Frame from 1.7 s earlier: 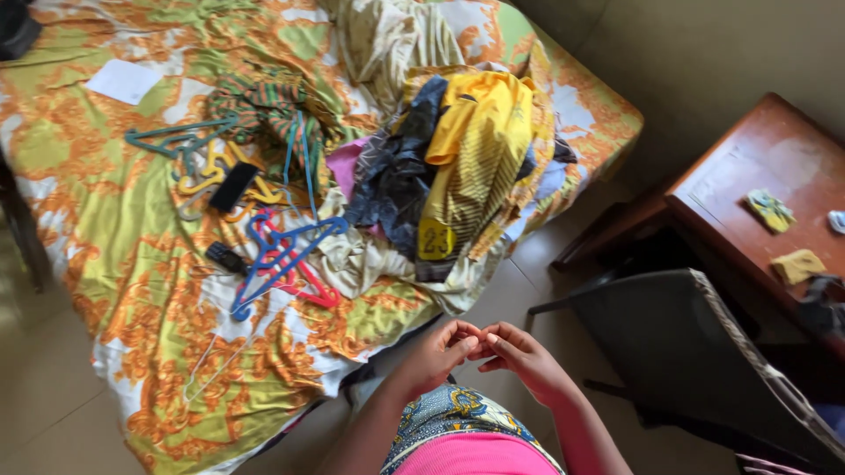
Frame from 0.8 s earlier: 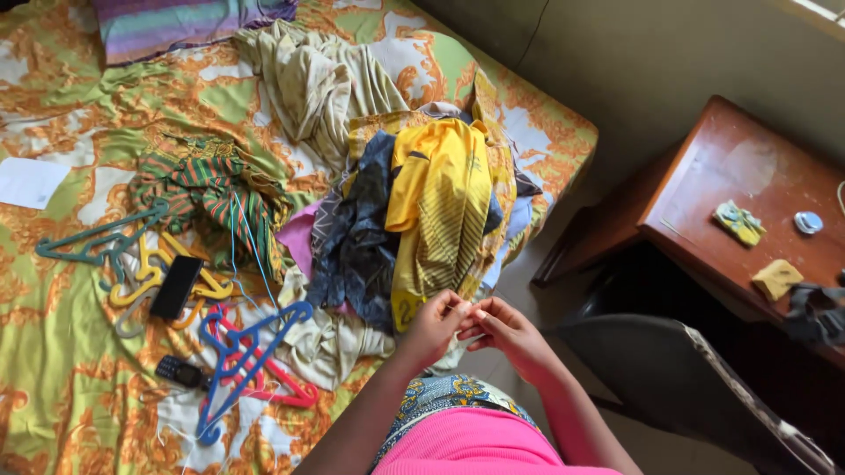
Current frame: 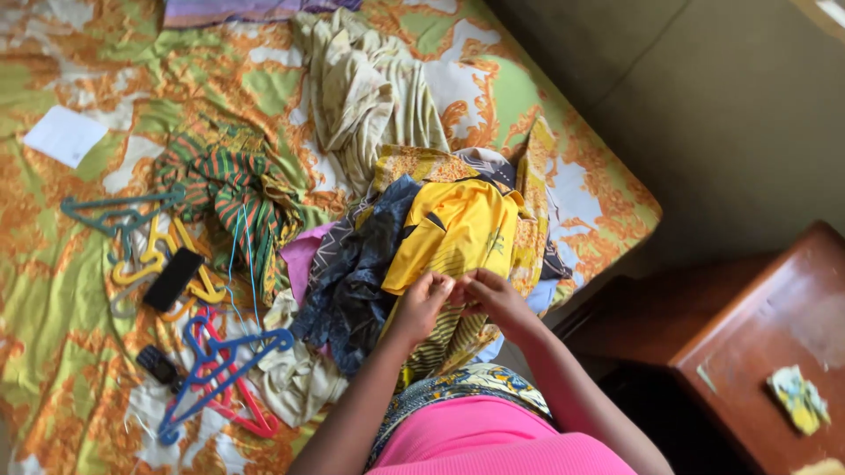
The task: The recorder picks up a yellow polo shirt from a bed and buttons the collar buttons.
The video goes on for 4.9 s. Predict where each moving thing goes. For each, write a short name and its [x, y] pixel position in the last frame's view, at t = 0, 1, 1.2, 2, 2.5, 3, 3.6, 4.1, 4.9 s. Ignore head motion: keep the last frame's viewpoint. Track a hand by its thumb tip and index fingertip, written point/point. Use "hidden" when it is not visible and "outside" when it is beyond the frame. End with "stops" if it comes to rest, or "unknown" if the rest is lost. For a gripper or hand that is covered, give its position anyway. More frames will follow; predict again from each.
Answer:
yellow polo shirt with black collar: [456, 251] [446, 254] [441, 250] [407, 300] [356, 354] [311, 406] [349, 325] [360, 358] [369, 384]
left hand: [448, 284]/[452, 286] [419, 223]/[425, 218] [412, 215]/[423, 204] [364, 341]/[363, 362] [250, 437]/[285, 410] outside outside outside outside/[321, 467]
right hand: [469, 279]/[460, 286] [459, 280]/[456, 281] [460, 214]/[444, 222] [395, 272]/[389, 286] outside outside/[247, 440] [367, 282]/[353, 276] [352, 347]/[337, 342] [325, 468]/[328, 472]

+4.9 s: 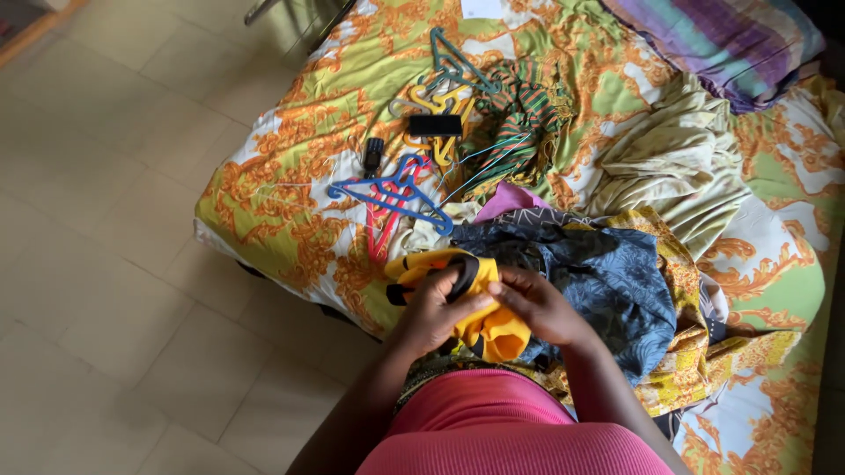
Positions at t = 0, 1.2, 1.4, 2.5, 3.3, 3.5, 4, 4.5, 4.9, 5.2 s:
yellow polo shirt with black collar: [475, 303] [495, 311] [478, 300] [483, 304] [475, 317] [484, 313] [484, 308] [484, 314] [481, 312] [485, 329]
left hand: [487, 299]/[490, 284] [505, 288]/[512, 283] [476, 267]/[482, 269] [438, 280]/[437, 255] [456, 280]/[462, 259] [473, 290]/[463, 277] [465, 284]/[467, 265] [475, 299]/[464, 277] [465, 300]/[459, 300] [467, 296]/[462, 300]
right hand: [494, 287]/[480, 293] [526, 276]/[520, 286] [501, 298]/[494, 293] [549, 283]/[540, 293] [464, 302]/[462, 276] [488, 271]/[484, 261] [495, 273]/[500, 256] [489, 286]/[488, 277] [491, 280]/[486, 263] [473, 309]/[475, 269]

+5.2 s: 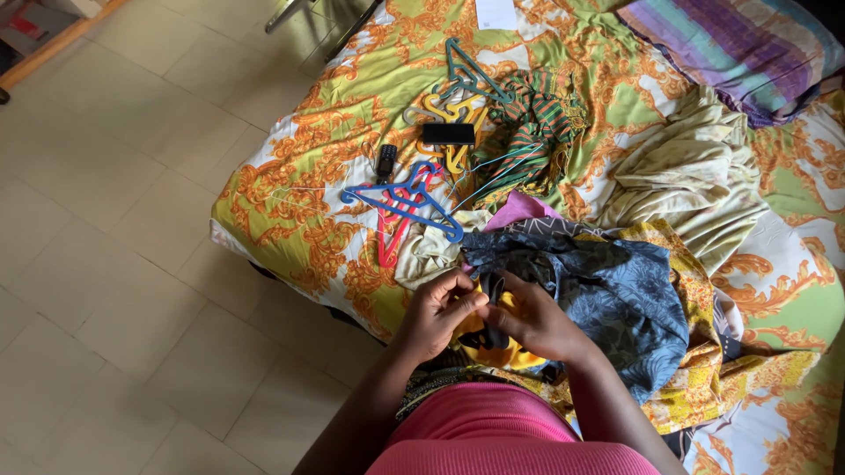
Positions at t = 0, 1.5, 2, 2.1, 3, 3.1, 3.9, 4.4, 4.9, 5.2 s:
yellow polo shirt with black collar: [499, 332] [540, 319] [555, 330] [542, 331] [367, 351] [359, 355] [254, 331] [262, 235] [273, 182] [315, 168]
left hand: [482, 299]/[476, 303] [517, 331]/[513, 309] [505, 336]/[501, 334] [467, 320]/[470, 321] [319, 338]/[321, 335] [318, 349]/[322, 353] [227, 329]/[229, 323] [240, 225]/[251, 230] [212, 129]/[221, 145] [248, 137]/[248, 128]
right hand: [488, 312]/[490, 272] [553, 300]/[542, 296] [607, 317]/[594, 289] [601, 303]/[592, 288] [406, 311]/[398, 299] [386, 309]/[377, 292] [274, 298]/[262, 288] [271, 194]/[262, 185] [338, 199]/[348, 179] [407, 150]/[415, 138]

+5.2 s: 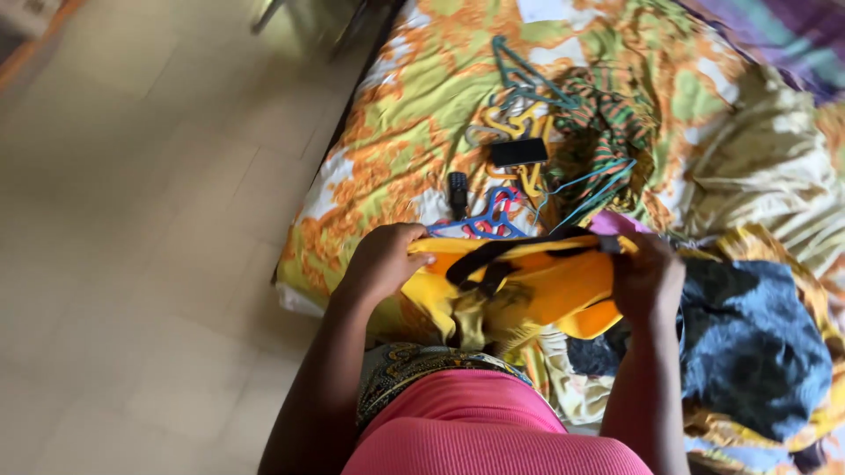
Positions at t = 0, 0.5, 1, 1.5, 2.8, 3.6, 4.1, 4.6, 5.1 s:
yellow polo shirt with black collar: [515, 284] [500, 268] [451, 301] [424, 307] [431, 304] [441, 284] [443, 304] stops
white wire hanger: [396, 244] [396, 244] [396, 244] [396, 244] [398, 246] [550, 231] [470, 297] [455, 296] [458, 298]
left hand: [434, 260]/[426, 245] [392, 214]/[418, 202] [390, 264]/[413, 281] [384, 272]/[386, 272] [394, 261]/[386, 260] [418, 269]/[415, 255] [450, 295]/[432, 276] [424, 292]/[423, 284] [431, 282]/[424, 282]
right hand: [615, 249]/[623, 234] [638, 299]/[627, 280] [548, 337]/[538, 335] [483, 343]/[491, 348] [451, 243]/[457, 238] [537, 259]/[533, 266] [501, 297]/[510, 300] [494, 293]/[495, 298] [487, 292]/[486, 299]

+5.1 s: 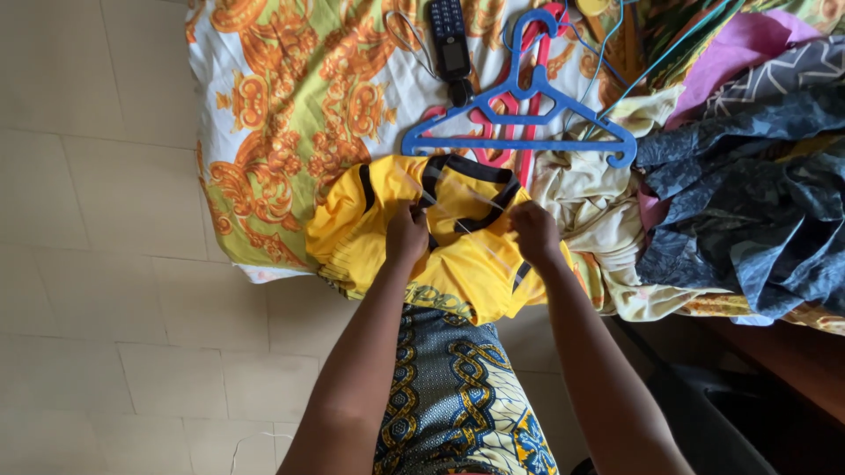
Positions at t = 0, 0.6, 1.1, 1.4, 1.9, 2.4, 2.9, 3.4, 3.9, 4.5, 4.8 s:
yellow polo shirt with black collar: [449, 244] [430, 243] [423, 231] [427, 237] [424, 242] [428, 242] [431, 240] [424, 241] [442, 290] outside outside
white wire hanger: [469, 211] [462, 214] [441, 194] [462, 193] [471, 193] [460, 185] [475, 167] [475, 165] [515, 278] hidden hidden
left hand: [426, 210]/[417, 207] [445, 227]/[447, 223] [426, 241]/[411, 222] [478, 234]/[472, 229] [481, 201]/[480, 206] [471, 190]/[472, 194] [449, 186]/[431, 175] [424, 204]/[418, 197] [460, 326]/[457, 317] outside outside
right hand: [510, 210]/[510, 218] [475, 203]/[471, 206] [462, 193]/[454, 176] [500, 230]/[490, 210] [515, 253]/[504, 239] [529, 264]/[518, 257] [482, 165]/[488, 161] [470, 164]/[470, 166] [522, 233]/[525, 238] outside outside

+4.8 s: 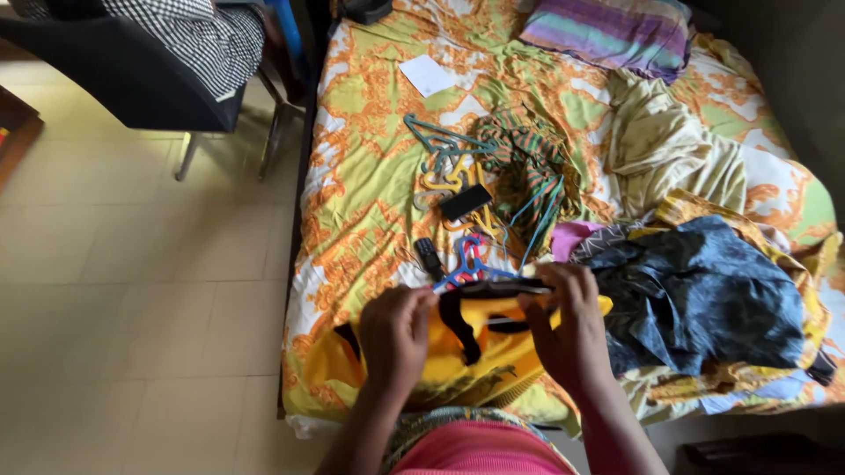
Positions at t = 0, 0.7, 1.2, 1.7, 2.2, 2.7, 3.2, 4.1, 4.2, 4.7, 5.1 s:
yellow polo shirt with black collar: [475, 343] [493, 337] [527, 334] [547, 334] [532, 347] [523, 355] [533, 334] [524, 320] [527, 316] [540, 298] [526, 326]
white wire hanger: [491, 293] [499, 289] [535, 295] [570, 279] [520, 304] [492, 303] [555, 283] [556, 260] [553, 258] [565, 249] [573, 294]
left hand: [432, 302]/[431, 302] [463, 306]/[445, 306] [487, 305]/[467, 305] [473, 292]/[468, 283] [501, 314]/[494, 292] [498, 311]/[486, 318] [546, 289]/[553, 269] [461, 260]/[470, 249] [472, 263]/[478, 253] [453, 262]/[402, 218] [419, 271]/[416, 265]
right hand: [523, 303]/[535, 272] [548, 297]/[546, 287] [597, 301]/[600, 284] [644, 288]/[650, 274] [571, 312]/[577, 296] [562, 308]/[565, 292] [610, 286]/[618, 262] [619, 284]/[615, 265] [608, 286]/[602, 266] [660, 261]/[658, 249] [626, 328]/[629, 303]

